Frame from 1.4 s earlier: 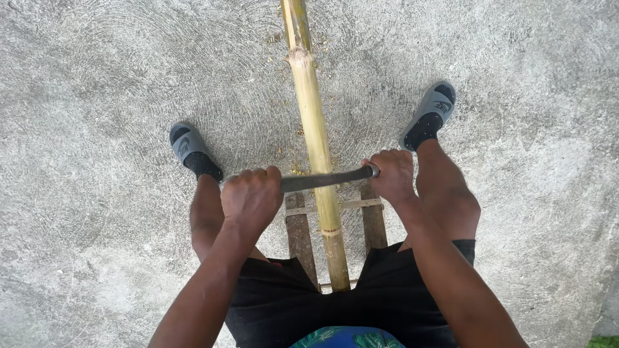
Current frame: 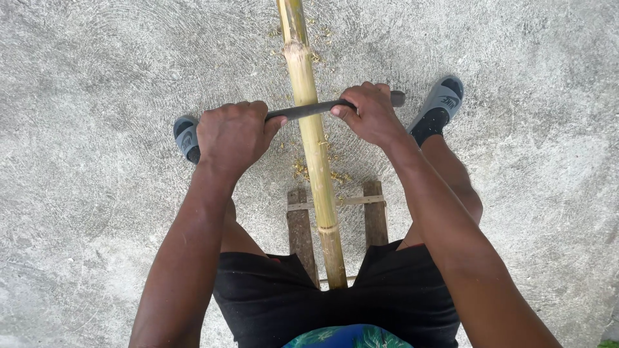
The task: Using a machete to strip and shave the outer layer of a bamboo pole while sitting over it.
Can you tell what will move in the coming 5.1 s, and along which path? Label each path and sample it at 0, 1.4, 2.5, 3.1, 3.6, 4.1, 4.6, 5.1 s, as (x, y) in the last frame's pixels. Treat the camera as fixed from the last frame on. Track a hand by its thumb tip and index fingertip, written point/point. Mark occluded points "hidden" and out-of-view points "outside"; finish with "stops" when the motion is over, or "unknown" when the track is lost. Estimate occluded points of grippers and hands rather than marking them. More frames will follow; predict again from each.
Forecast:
machete with dark handle: (308, 110) (307, 126) (327, 184) (385, 117) (349, 145) (328, 116) (328, 101) (324, 123)
bamboo pole: (312, 133) (312, 133) (312, 133) (318, 129) (315, 167) (319, 146) stops
left hand: (286, 125)/(256, 133) (283, 143)/(259, 154) (309, 194)/(285, 197) (346, 142)/(314, 135) (339, 197)/(333, 180) (277, 127)/(263, 124) (277, 114)/(264, 126) (268, 123)/(257, 130)
right hand: (330, 112)/(340, 115) (330, 125)/(339, 125) (352, 183)/(357, 180) (388, 153)/(388, 160) (371, 152)/(378, 147) (339, 106)/(360, 105) (341, 91)/(360, 97) (348, 106)/(366, 113)

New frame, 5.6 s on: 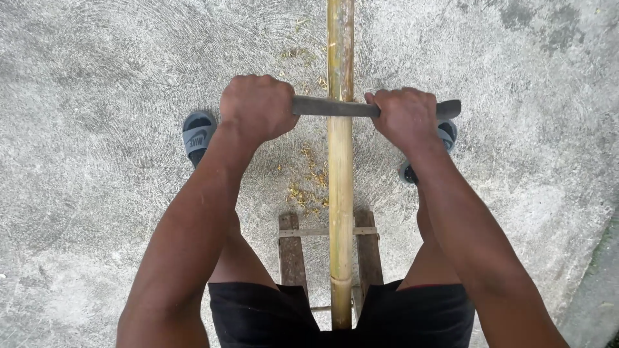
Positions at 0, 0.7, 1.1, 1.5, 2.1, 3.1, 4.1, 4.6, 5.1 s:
machete with dark handle: (343, 109) (341, 148) (335, 141) (337, 122) (333, 119) (339, 111) (363, 118) (366, 128) (379, 140)
left hand: (288, 118)/(274, 126) (285, 138)/(270, 150) (285, 130)/(269, 137) (292, 110)/(271, 123) (287, 108)/(275, 116) (300, 102)/(284, 108) (303, 134)/(293, 141) (303, 127)/(293, 142) (317, 140)/(309, 145)
right hand: (366, 103)/(380, 117) (362, 137)/(374, 152) (358, 133)/(371, 150) (355, 121)/(370, 140) (356, 119)/(366, 132) (354, 120)/(363, 137) (401, 111)/(399, 113) (407, 126)/(405, 129) (420, 114)/(425, 123)

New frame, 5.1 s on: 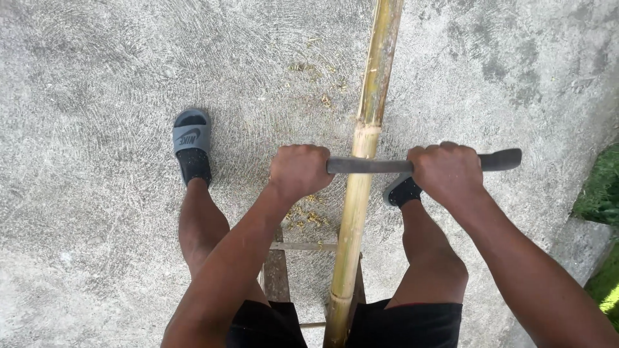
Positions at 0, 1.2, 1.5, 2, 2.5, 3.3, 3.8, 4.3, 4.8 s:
machete with dark handle: (385, 166) (395, 131) (394, 128) (396, 143) (384, 158) (374, 79) (356, 134) (350, 139) (360, 96)
left hand: (328, 159)/(318, 163) (330, 141)/(323, 149) (331, 139)/(322, 148) (326, 152)/(320, 160) (319, 148)/(310, 154) (315, 81)/(304, 74) (308, 127)/(294, 127) (302, 139)/(290, 141) (311, 88)/(297, 89)
right hand: (422, 148)/(426, 156) (428, 138)/(438, 142) (428, 131)/(437, 139) (432, 134)/(438, 139) (418, 153)/(421, 163) (401, 84)/(406, 91) (384, 138)/(385, 146) (373, 148)/(377, 151) (383, 101)/(387, 109)

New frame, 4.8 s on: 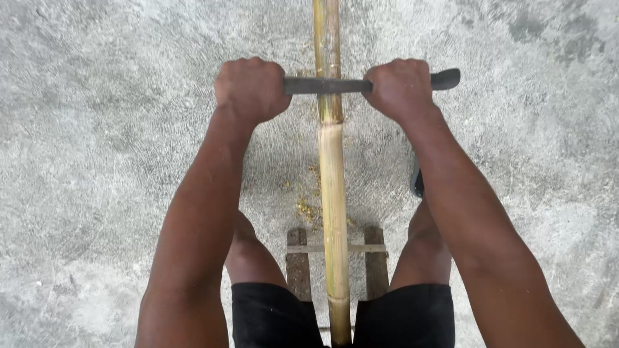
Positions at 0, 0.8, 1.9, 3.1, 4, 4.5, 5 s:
machete with dark handle: (337, 86) (333, 170) (336, 86) (326, 46) (340, 153) (345, 164) (342, 212)
left hand: (281, 89)/(270, 93) (277, 169)/(269, 173) (281, 83)/(265, 91) (267, 53)/(253, 35) (320, 177)/(296, 148) (296, 151)/(277, 167) (288, 205)/(276, 214)
right hand: (365, 85)/(372, 92) (367, 164)/(368, 167) (367, 91)/(373, 100) (355, 65)/(361, 70) (361, 155)/(366, 152) (391, 151)/(412, 154) (390, 192)/(411, 205)

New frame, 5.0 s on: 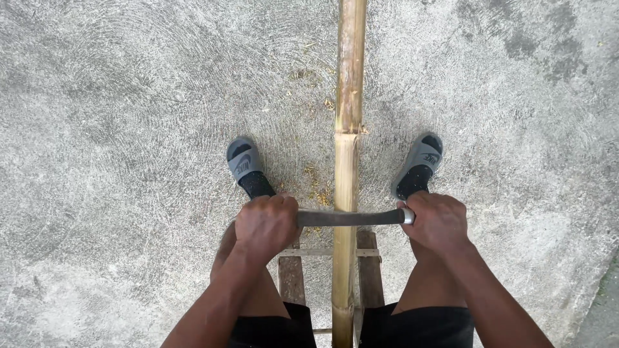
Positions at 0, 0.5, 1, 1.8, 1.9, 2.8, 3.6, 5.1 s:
machete with dark handle: (350, 218) (342, 183) (350, 134) (359, 146) (361, 107) (373, 145) (374, 171) (339, 197)
left hand: (296, 209)/(283, 218) (288, 173)/(277, 181) (290, 121)/(277, 141) (294, 128)/(284, 148) (293, 100)/(282, 120) (303, 135)/(294, 147) (301, 161)/(296, 169) (293, 185)/(274, 192)
right hand: (397, 199)/(418, 214) (392, 172)/(407, 182) (399, 121)/(419, 132) (412, 128)/(432, 149) (418, 98)/(438, 120) (431, 130)/(448, 141) (426, 156)/(446, 165) (386, 180)/(398, 200)

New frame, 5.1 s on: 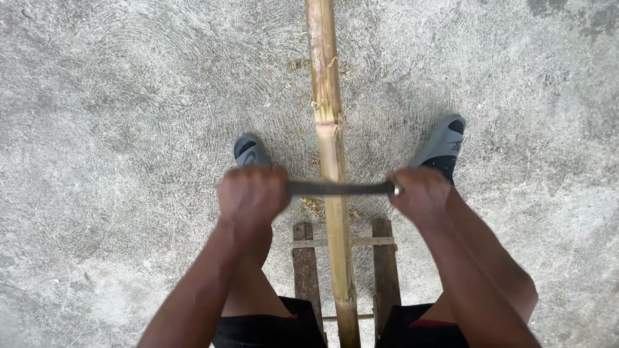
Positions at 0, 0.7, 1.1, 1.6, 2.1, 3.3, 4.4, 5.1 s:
machete with dark handle: (337, 189) (332, 137) (332, 177) (334, 193) (334, 165) (331, 92) (341, 231) (332, 95)
left hand: (286, 180)/(267, 188) (279, 122)/(260, 143) (278, 165)/(266, 180) (286, 178)/(273, 190) (287, 159)/(277, 172) (316, 96)/(287, 97) (322, 241)/(296, 247) (319, 100)/(290, 99)
right hand: (389, 169)/(402, 190) (390, 125)/(401, 146) (383, 156)/(398, 176) (381, 173)/(392, 187) (371, 157)/(393, 169) (346, 97)/(354, 104) (345, 232)/(355, 232) (348, 97)/(355, 99)

